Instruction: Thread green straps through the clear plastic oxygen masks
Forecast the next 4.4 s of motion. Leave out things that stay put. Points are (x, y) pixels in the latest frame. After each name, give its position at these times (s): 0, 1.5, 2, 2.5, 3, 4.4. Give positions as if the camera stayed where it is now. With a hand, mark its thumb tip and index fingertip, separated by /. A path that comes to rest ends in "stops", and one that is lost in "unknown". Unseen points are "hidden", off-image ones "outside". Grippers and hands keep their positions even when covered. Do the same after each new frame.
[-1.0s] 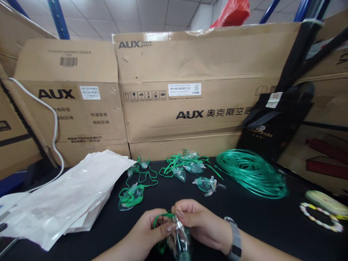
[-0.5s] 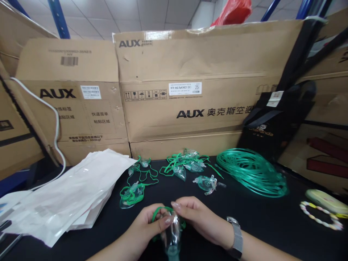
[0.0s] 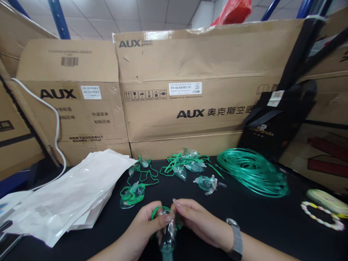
clear oxygen mask with green strap: (167, 232) (174, 228) (175, 226) (174, 229) stops
left hand: (172, 214)/(161, 220) (172, 210)/(173, 218) (171, 209)/(174, 216) (170, 207)/(174, 213) (171, 211)/(174, 216) (170, 213)/(171, 215)
right hand: (175, 202)/(174, 218) (175, 209)/(176, 215) (175, 206)/(177, 212) (175, 207)/(176, 214) stops

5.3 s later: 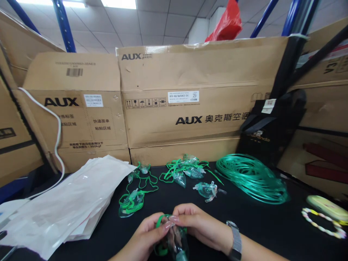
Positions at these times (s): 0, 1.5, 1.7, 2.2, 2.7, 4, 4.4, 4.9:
left hand: (171, 224)/(174, 226) (172, 228)/(174, 233) (172, 228)/(174, 233) (173, 229)/(175, 233) (171, 229)/(174, 233) (172, 228)/(176, 232) stops

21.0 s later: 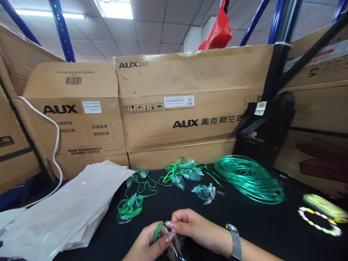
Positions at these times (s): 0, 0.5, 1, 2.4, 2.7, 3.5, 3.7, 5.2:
left hand: (173, 234)/(172, 241) (171, 232)/(168, 240) (173, 232)/(168, 240) (164, 214)/(175, 232) (167, 217)/(175, 231) (171, 223)/(173, 237) (170, 222)/(164, 236) (168, 220)/(170, 233)
right hand: (169, 225)/(176, 232) (169, 221)/(174, 231) (168, 222)/(174, 232) (172, 219)/(178, 226) (172, 219)/(178, 227) (171, 221)/(176, 227) (170, 219)/(174, 228) (171, 224)/(175, 227)

